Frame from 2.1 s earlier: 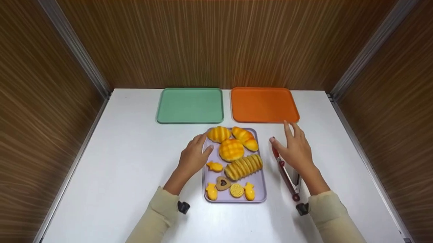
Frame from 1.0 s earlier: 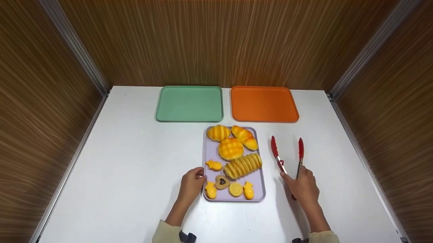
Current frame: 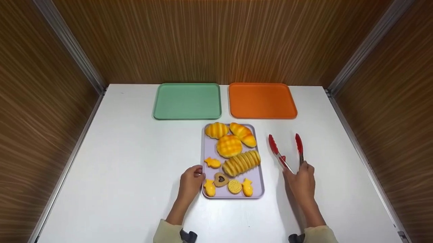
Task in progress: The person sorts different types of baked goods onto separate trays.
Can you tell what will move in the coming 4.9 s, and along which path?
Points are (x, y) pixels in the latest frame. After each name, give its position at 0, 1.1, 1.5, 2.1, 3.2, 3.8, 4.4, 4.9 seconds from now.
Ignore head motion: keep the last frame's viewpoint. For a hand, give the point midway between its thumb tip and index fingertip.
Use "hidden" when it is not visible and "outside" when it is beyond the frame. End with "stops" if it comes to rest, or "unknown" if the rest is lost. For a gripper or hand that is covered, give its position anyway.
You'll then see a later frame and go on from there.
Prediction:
red-tipped metal tongs: (290, 161) (293, 156) (289, 159) (279, 166) (277, 164) (275, 165) (277, 166) (276, 162)
right hand: (298, 164) (302, 162) (299, 164) (292, 167) (288, 164) stops

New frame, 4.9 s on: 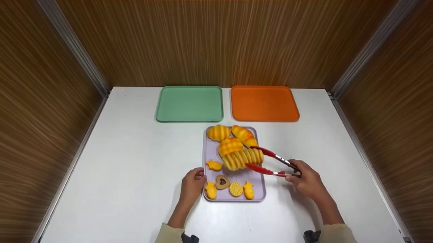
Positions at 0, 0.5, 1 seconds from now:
red-tipped metal tongs: (277, 165) (272, 160) (264, 149)
long ridged bread loaf: (243, 159) (237, 150) (230, 134)
right hand: (290, 168) (284, 162) (275, 154)

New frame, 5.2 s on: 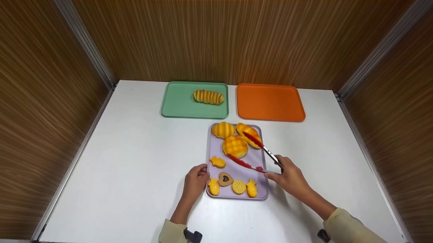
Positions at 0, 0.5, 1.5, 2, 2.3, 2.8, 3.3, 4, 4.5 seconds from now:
red-tipped metal tongs: (260, 158) (264, 169) (256, 165) (256, 163) (258, 164) (256, 159) (244, 143) (234, 126) (230, 122)
round crosshatched bun: (235, 146) (235, 146) (235, 146) (236, 145) (237, 146) (233, 140) (223, 126) (218, 112) (215, 110)
right hand: (271, 164) (275, 174) (264, 171) (263, 169) (266, 170) (264, 165) (253, 150) (244, 131) (239, 129)

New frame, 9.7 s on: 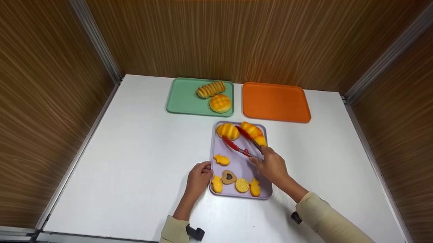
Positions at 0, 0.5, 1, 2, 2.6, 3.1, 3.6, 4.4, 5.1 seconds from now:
red-tipped metal tongs: (249, 146) (250, 147) (249, 146) (232, 132) (225, 125) (218, 118) (212, 117) (204, 114) (203, 113)
short striped croissant: (228, 132) (228, 132) (227, 130) (212, 117) (204, 110) (201, 103) (196, 105) (191, 102) (190, 101)
right hand: (257, 153) (258, 154) (257, 153) (241, 138) (232, 133) (226, 125) (219, 123) (211, 122) (211, 119)

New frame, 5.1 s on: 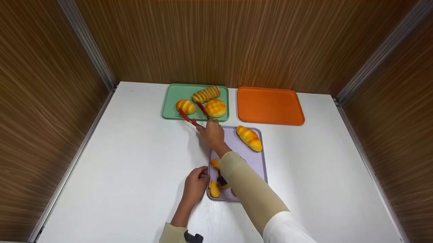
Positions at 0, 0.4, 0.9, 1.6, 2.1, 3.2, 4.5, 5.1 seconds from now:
red-tipped metal tongs: (199, 118) (203, 118) (220, 124) (254, 141) (266, 150) (264, 151) (229, 134) (221, 127)
long golden croissant: (250, 138) (250, 138) (250, 138) (250, 138) (250, 138) (245, 138) (211, 123) (204, 117)
right hand: (207, 124) (211, 123) (229, 129) (262, 148) (274, 157) (271, 159) (237, 139) (227, 132)

